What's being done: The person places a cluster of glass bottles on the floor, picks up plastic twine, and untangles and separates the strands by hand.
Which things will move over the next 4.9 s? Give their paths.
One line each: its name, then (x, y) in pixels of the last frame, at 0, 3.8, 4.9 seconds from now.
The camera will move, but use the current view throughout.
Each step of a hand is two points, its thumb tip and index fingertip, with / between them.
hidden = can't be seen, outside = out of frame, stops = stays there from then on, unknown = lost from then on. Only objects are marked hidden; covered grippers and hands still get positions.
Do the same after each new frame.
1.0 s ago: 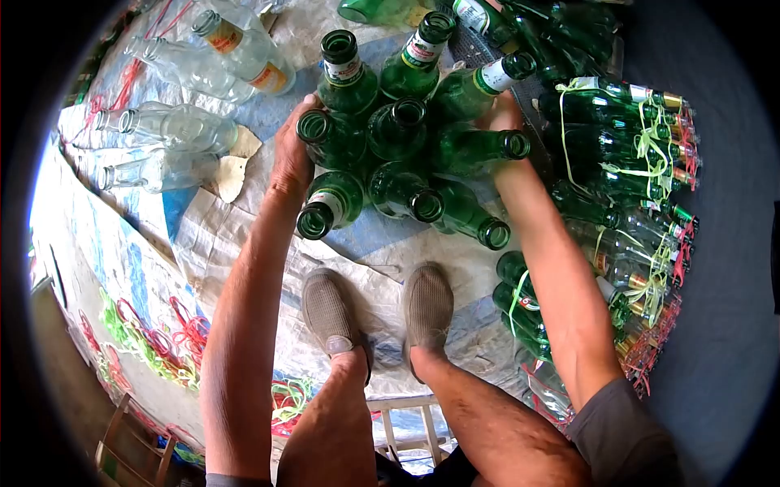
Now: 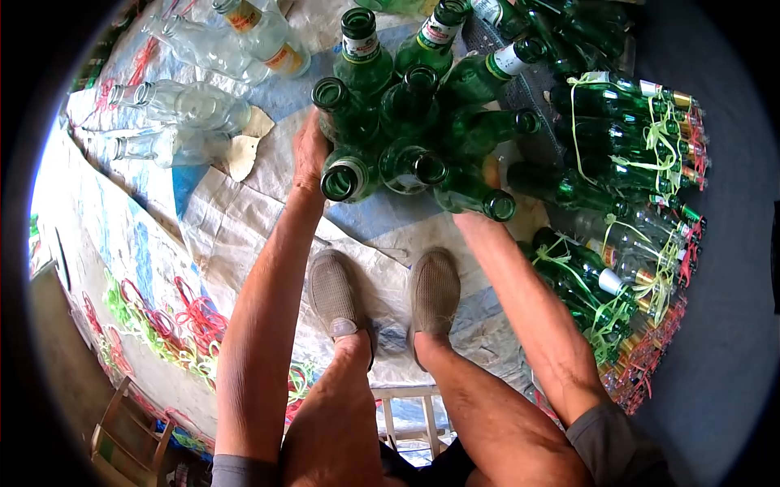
cluster of green glass bottles: (414, 119) (398, 136) (398, 136)
light green plastic twine: hidden (245, 382) (224, 421)
left hand: (359, 131)/(340, 104) (201, 387)/(197, 375) (195, 449)/(191, 442)

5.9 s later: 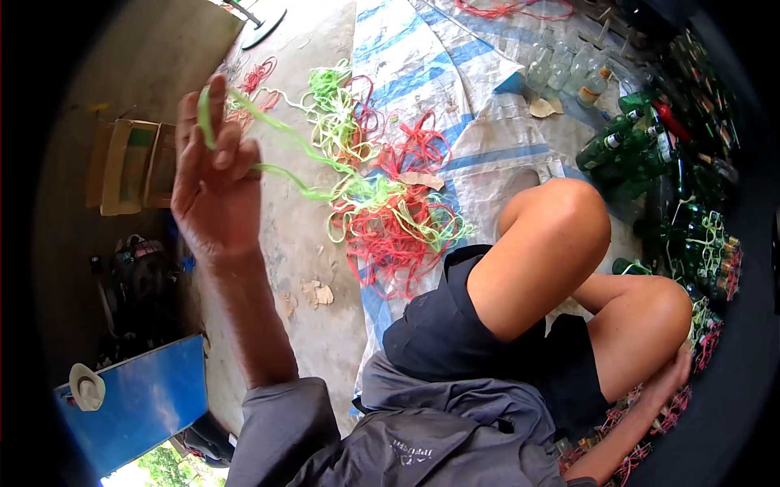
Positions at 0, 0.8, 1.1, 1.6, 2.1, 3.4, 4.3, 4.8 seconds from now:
light green plastic twine: (360, 192) (423, 274) (422, 275) (432, 266) (459, 260) (504, 257) (537, 272) (552, 288)
left hand: (187, 139)/(197, 94) (286, 247)/(328, 160) (274, 208)/(292, 186) (243, 199)/(252, 189) (207, 187)/(215, 178) (187, 155)/(203, 145) (420, 303)/(429, 269) (518, 294)/(522, 278)

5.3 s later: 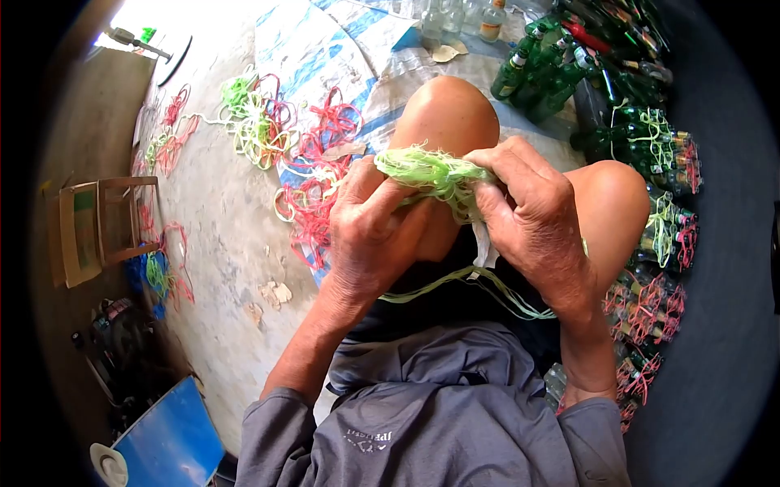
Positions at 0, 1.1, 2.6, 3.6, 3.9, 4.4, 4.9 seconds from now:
light green plastic twine: (436, 177) (445, 183) (457, 195) (447, 192) (454, 192) (456, 191) (449, 192)
left hand: (424, 199)/(426, 174) (442, 194)/(436, 189) (428, 192)/(428, 191) stops
right hand: (479, 186)/(473, 157) (474, 194)/(468, 181) (512, 194)/(514, 174) (482, 178)/(481, 174) (507, 164)/(498, 160) (493, 183)/(491, 163) (474, 210)/(471, 200)

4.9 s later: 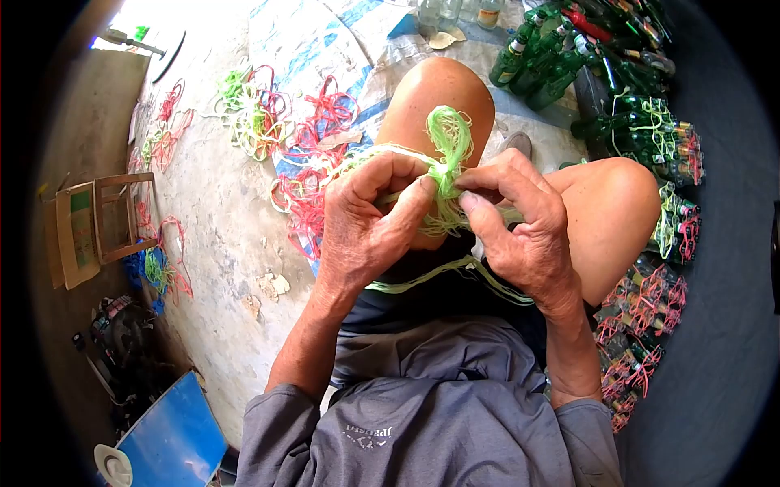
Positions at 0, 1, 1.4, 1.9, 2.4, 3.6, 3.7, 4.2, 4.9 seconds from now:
light green plastic twine: (445, 178) (456, 183) (450, 191) (442, 193) (444, 197) (460, 194) (460, 194) (459, 200) (458, 210)
left hand: (427, 181)/(428, 176) (432, 208)/(451, 188) (414, 220)/(418, 206) (407, 221)/(406, 207) (425, 211)/(420, 183) (417, 202)/(422, 189) (419, 203)/(424, 190) (420, 208)/(426, 195) (416, 213)/(421, 200)
right hand: (471, 196)/(468, 185) (463, 155)/(464, 184) (470, 152)/(472, 181) (473, 156)/(473, 170) (467, 216)/(468, 199) (523, 165)/(508, 175) (524, 164)/(509, 171) (522, 156)/(508, 163) (531, 164)/(515, 182)

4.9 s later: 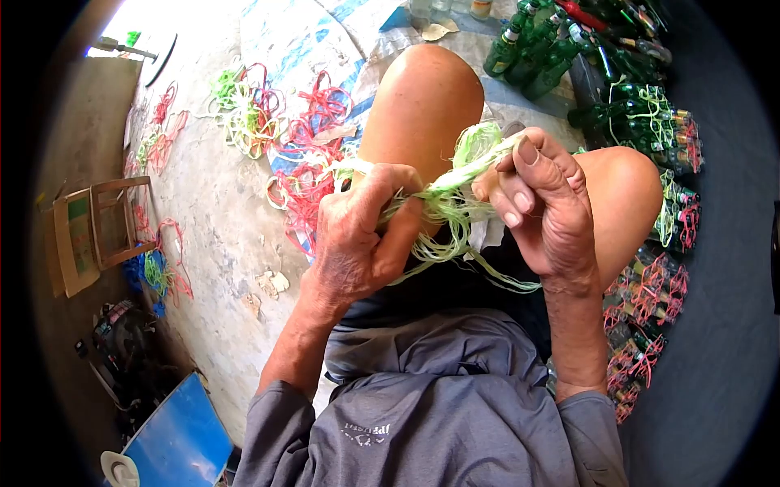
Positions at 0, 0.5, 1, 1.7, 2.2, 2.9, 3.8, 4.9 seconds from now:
light green plastic twine: (451, 197) (449, 226) (449, 231) (451, 274) (450, 332) (477, 233) (504, 226) (477, 227)
left hand: (409, 202)/(413, 189) (401, 225)/(413, 218) (393, 232)/(405, 225) (391, 271)/(407, 260) (401, 318)/(418, 308) (419, 242)/(431, 223) (459, 232)/(470, 216) (454, 232)/(461, 210)
right hand: (525, 146)/(509, 166) (498, 172)/(490, 195) (538, 174)/(517, 195) (512, 299)/(503, 294) (509, 397)/(499, 378) (576, 233)/(541, 253) (559, 198)/(556, 198) (512, 190)/(504, 204)

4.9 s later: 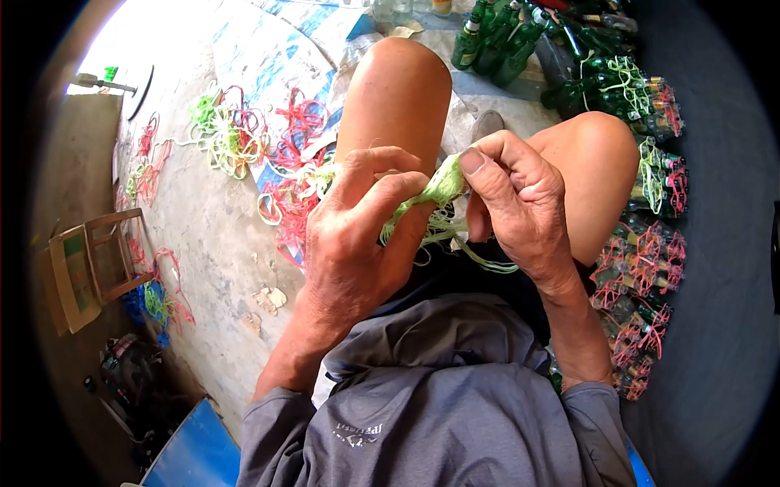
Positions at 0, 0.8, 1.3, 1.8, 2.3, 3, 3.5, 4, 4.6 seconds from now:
light green plastic twine: (439, 197) (420, 207) (424, 208) (424, 219) (432, 220) (436, 221) (432, 217) (431, 212) (432, 207)
left hand: (419, 207)/(421, 183) (376, 239)/(383, 220) (374, 260)/(398, 233) (394, 222)/(393, 199) (408, 222)/(422, 193) (404, 226)/(411, 200) (406, 221)/(404, 197) (410, 212)/(408, 202) (403, 209)/(409, 209)
right hand: (467, 156)/(463, 172) (514, 141)/(498, 159) (513, 167)/(501, 181) (500, 209)/(490, 214) (504, 237)/(494, 235) (530, 186)/(513, 192) (506, 190)/(520, 160) (464, 189)/(460, 197) (501, 147)/(480, 152)

